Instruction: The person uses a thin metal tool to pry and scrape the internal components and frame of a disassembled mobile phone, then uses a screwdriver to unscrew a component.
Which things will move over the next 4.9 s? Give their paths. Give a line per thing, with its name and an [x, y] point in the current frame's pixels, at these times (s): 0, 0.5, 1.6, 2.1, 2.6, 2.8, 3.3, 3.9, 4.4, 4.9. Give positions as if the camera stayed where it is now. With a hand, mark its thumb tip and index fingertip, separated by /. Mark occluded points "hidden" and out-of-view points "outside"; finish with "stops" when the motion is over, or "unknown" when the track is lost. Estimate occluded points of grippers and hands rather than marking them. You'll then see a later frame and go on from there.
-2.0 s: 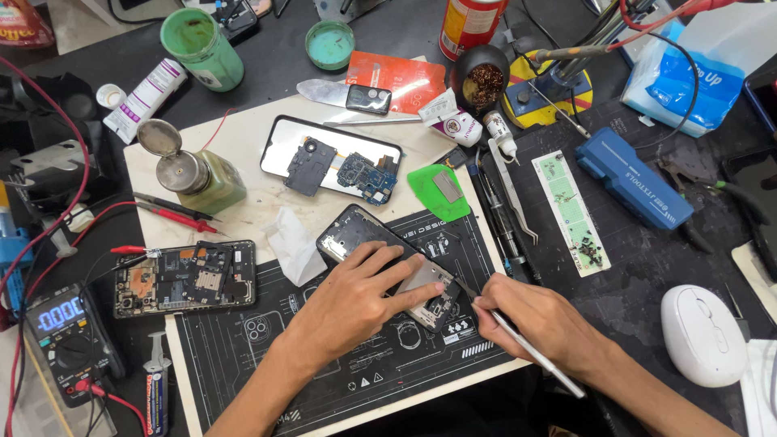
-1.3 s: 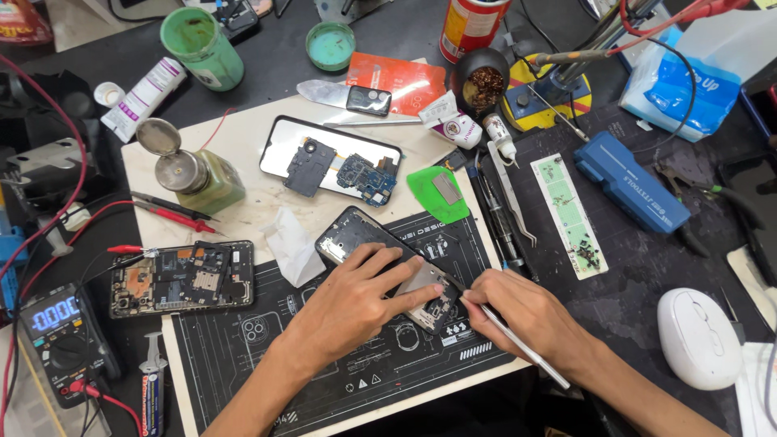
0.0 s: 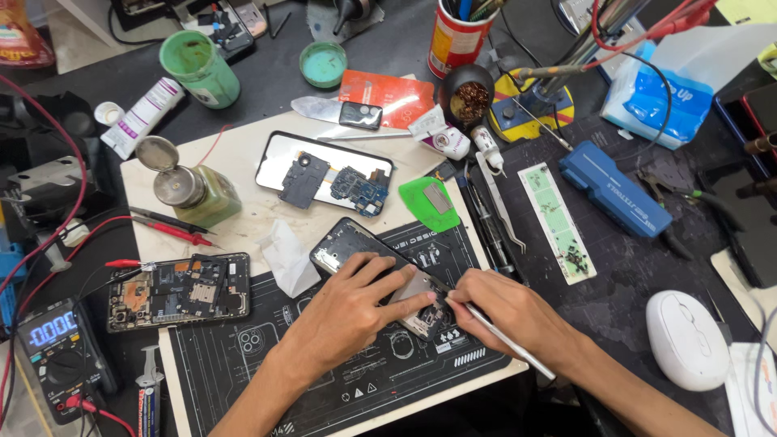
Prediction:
thin silver scraping knife: [498, 333] [510, 342] [515, 345] [513, 343] [524, 355] [523, 355] [511, 346] [505, 339] stops
left hand: [392, 309]/[434, 293] [396, 310]/[439, 294] [403, 320]/[442, 299] stops
right hand: [455, 313]/[461, 301] [467, 320]/[470, 307] [467, 323]/[478, 310] [464, 321]/[476, 308] [477, 330]/[482, 320] [475, 330]/[481, 318] [465, 324]/[471, 312] [462, 320]/[462, 305] [459, 318]/[463, 304] [462, 318]/[468, 307]

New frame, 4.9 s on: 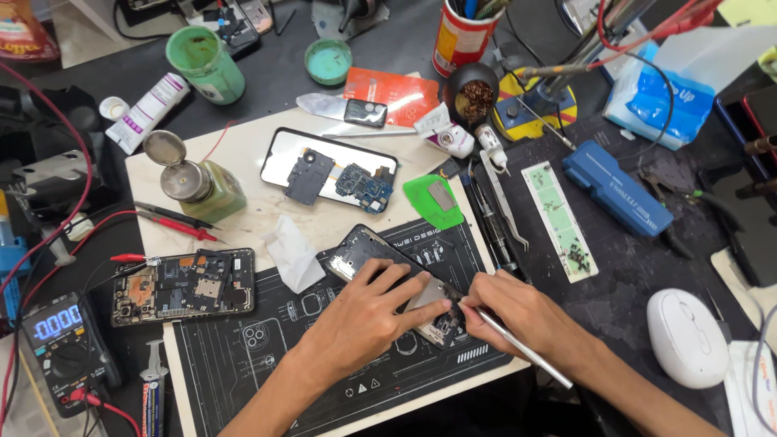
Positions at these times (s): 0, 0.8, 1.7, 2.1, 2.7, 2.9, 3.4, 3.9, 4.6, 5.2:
thin silver scraping knife: [512, 340] [509, 326] [519, 333] [511, 332] [511, 334] [503, 328] [504, 340] [504, 340] [504, 335] [499, 330]

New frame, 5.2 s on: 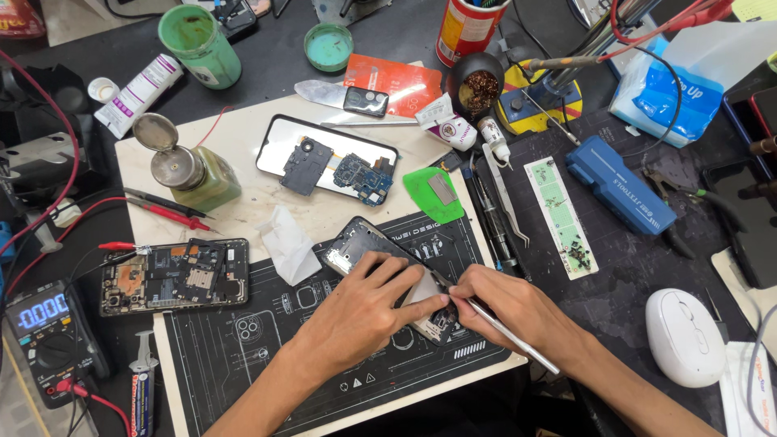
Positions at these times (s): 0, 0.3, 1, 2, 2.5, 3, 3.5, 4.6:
right hand: [456, 311]/[461, 295] [458, 310]/[464, 294] [460, 317]/[465, 298] [467, 312]/[470, 298] [476, 302]/[475, 289] [480, 309]/[483, 297] [464, 324]/[471, 308] [465, 322]/[470, 308]

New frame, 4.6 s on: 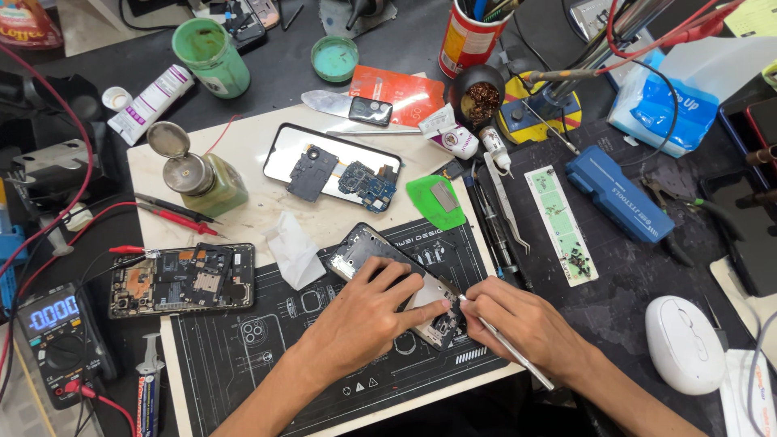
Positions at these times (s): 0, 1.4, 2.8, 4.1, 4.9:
black and silver phone frame: [398, 286] [398, 286] [399, 287] [421, 289] [454, 244]
thin silver scraping knife: [500, 336] [495, 335] [494, 335] [508, 310] [508, 298]
left hand: [406, 321]/[449, 302] [408, 320]/[448, 303] [410, 320]/[448, 303] [436, 333]/[481, 320] [461, 272]/[483, 260]
right hand: [469, 326]/[474, 312] [465, 321]/[467, 305] [460, 321]/[463, 305] [499, 283]/[472, 270] [527, 267]/[517, 255]

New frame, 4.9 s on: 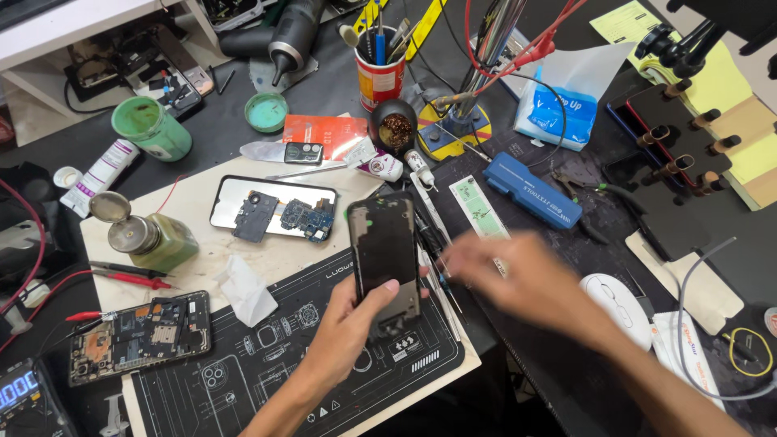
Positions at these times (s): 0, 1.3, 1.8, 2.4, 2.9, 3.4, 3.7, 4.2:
black and silver phone frame: [385, 261] [329, 253] [329, 258] stops
blue electric screwdriver: [532, 192] [482, 295] [478, 303] [478, 307] [478, 310] [482, 300] stops
left hand: [394, 286]/[415, 272] [300, 262]/[351, 270] [302, 269]/[345, 240] [303, 271]/[347, 246] [297, 267]/[342, 240] [300, 268]/[356, 280] [291, 264]/[349, 259] [292, 265]/[349, 258]
right hand: [454, 271]/[446, 261] [461, 319]/[452, 269] [461, 325]/[450, 273] [461, 329]/[454, 277] [464, 333]/[456, 284] [463, 326]/[455, 274] stops

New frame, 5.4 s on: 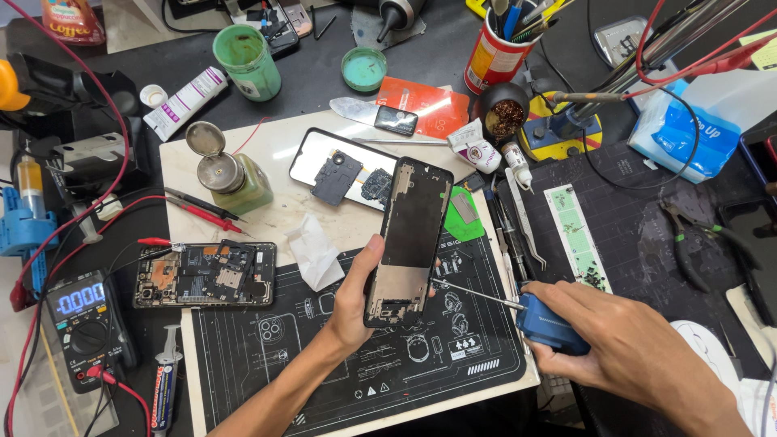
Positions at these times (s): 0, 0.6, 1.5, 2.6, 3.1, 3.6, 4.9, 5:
black and silver phone frame: [409, 243] [409, 242] [395, 233] [367, 227] [368, 228] [394, 239] [412, 291] [412, 291]
thin silver scraping knife: hidden hidden hidden hidden hidden [528, 301] [527, 324] [513, 333]
blue electric screwdriver: [556, 325] [556, 326] [543, 340] [539, 336] [537, 340] [673, 239] [669, 268] [669, 268]
left hand: [373, 240]/[426, 247] [373, 239]/[427, 247] [359, 232]/[417, 236] [329, 234]/[398, 228] [330, 239]/[394, 228] [383, 240]/[415, 243] [384, 330]/[379, 275] [391, 330]/[398, 283]
right hand: [538, 348]/[535, 293] [536, 351]/[533, 294] [526, 368]/[519, 306] [520, 362]/[517, 301] [519, 367]/[513, 308] [629, 249]/[672, 199] [525, 317]/[503, 304] [528, 317]/[503, 302]

